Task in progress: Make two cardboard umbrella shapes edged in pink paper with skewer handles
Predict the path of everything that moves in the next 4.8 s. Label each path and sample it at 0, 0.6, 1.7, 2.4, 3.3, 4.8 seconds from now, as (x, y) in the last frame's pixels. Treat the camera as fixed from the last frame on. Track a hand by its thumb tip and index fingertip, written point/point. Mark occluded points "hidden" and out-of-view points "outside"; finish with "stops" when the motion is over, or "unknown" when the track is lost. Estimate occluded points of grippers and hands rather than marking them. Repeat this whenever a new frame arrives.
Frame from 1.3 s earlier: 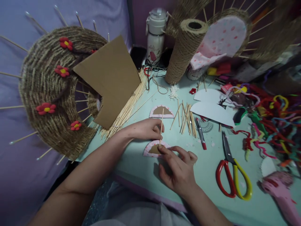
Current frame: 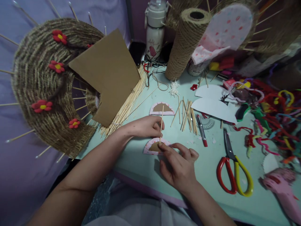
pink hot glue gun: (282, 189) (282, 189) (282, 189) (282, 189) (282, 189) (181, 179)
wooden skewer: (176, 114) (176, 114) (176, 114) (176, 114) (158, 112) (123, 153)
left hand: (162, 136)/(163, 131) (162, 136)/(162, 131) (151, 115)/(152, 119) (173, 110)/(172, 113) (164, 115)/(159, 110) (122, 155)/(119, 155)
right hand: (162, 157)/(162, 154) (170, 164)/(170, 164) (172, 155)/(174, 154) (186, 176)/(187, 172) (283, 207)/(278, 195) (174, 186)/(169, 177)

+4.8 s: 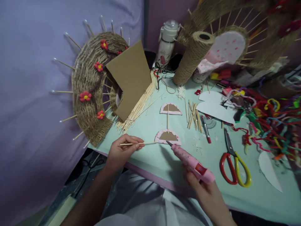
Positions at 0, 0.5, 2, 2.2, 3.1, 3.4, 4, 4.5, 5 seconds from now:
pink hot glue gun: (193, 164) (186, 162) (174, 162) (174, 162) (177, 161) (178, 162) (196, 169) (227, 172) (254, 175)
wooden skewer: (139, 144) (143, 145) (138, 138) (138, 138) (138, 139) (138, 139) (139, 139) (144, 140) (145, 139)
left hand: (140, 144)/(137, 145) (137, 143)/(142, 143) (131, 139)/(137, 137) (131, 140)/(137, 137) (131, 140)/(137, 138) (131, 140)/(137, 138) (133, 140)/(138, 139) (139, 140)/(143, 139) (141, 140)/(145, 139)
right hand: (187, 170)/(181, 165) (180, 167)/(179, 169) (171, 167)/(171, 166) (170, 167)/(172, 168) (172, 166)/(174, 167) (173, 166)/(176, 168) (187, 170)/(188, 166) unknown

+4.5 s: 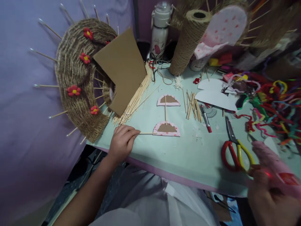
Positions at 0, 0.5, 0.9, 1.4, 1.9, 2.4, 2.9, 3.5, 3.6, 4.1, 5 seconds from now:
pink hot glue gun: (228, 160) (256, 161) (277, 162) (267, 162) stops

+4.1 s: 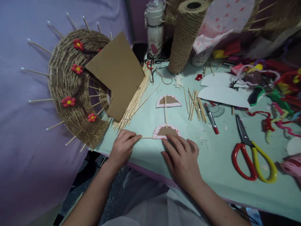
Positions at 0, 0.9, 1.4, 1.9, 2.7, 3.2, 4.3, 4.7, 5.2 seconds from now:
left hand: (135, 138)/(143, 136) (136, 138)/(143, 136) (136, 138)/(143, 135) (145, 139)/(146, 134) (145, 141)/(148, 137) (145, 141)/(149, 138) (130, 140)/(133, 135) (133, 142)/(138, 137) (149, 139)/(151, 138)
right hand: (164, 150)/(163, 140) (164, 150)/(163, 140) (165, 151)/(164, 139) (161, 149)/(158, 142) (159, 146)/(156, 139) (160, 145)/(156, 139) (168, 143)/(167, 136) (170, 143)/(168, 141) (163, 143)/(159, 141)

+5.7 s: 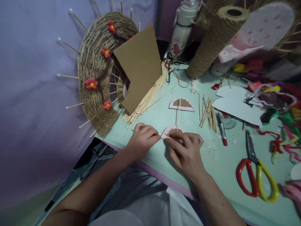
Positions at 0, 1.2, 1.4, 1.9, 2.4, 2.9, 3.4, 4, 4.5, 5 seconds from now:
left hand: (160, 139)/(160, 139) (160, 140)/(159, 139) (160, 139)/(159, 140) (160, 140)/(158, 140) (160, 140)/(158, 140) (148, 138)/(156, 137) (133, 135)/(139, 132) (152, 119)/(158, 113) (201, 99)/(198, 102) (204, 101)/(198, 98)
right hand: (170, 145)/(166, 140) (169, 145)/(165, 140) (169, 145)/(165, 141) (169, 145)/(165, 141) (169, 145)/(165, 141) (200, 152)/(199, 142) (215, 159)/(213, 153) (215, 160)/(212, 155) (220, 166)/(215, 162) (221, 164)/(216, 159)

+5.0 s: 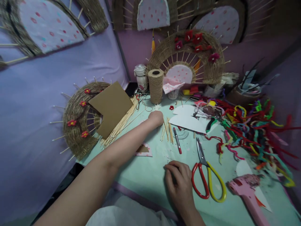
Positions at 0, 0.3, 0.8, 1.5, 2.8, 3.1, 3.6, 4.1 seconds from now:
pink hot glue gun: (247, 193) (247, 193) (247, 193) (247, 188) (171, 175) stops
wooden skewer: hidden hidden hidden (151, 171) (151, 191) (152, 189) stops
right hand: (169, 171)/(165, 167) (169, 171)/(165, 167) (170, 172)/(166, 169) (247, 197)/(267, 192) (160, 180)/(161, 175) (161, 178)/(162, 174) stops

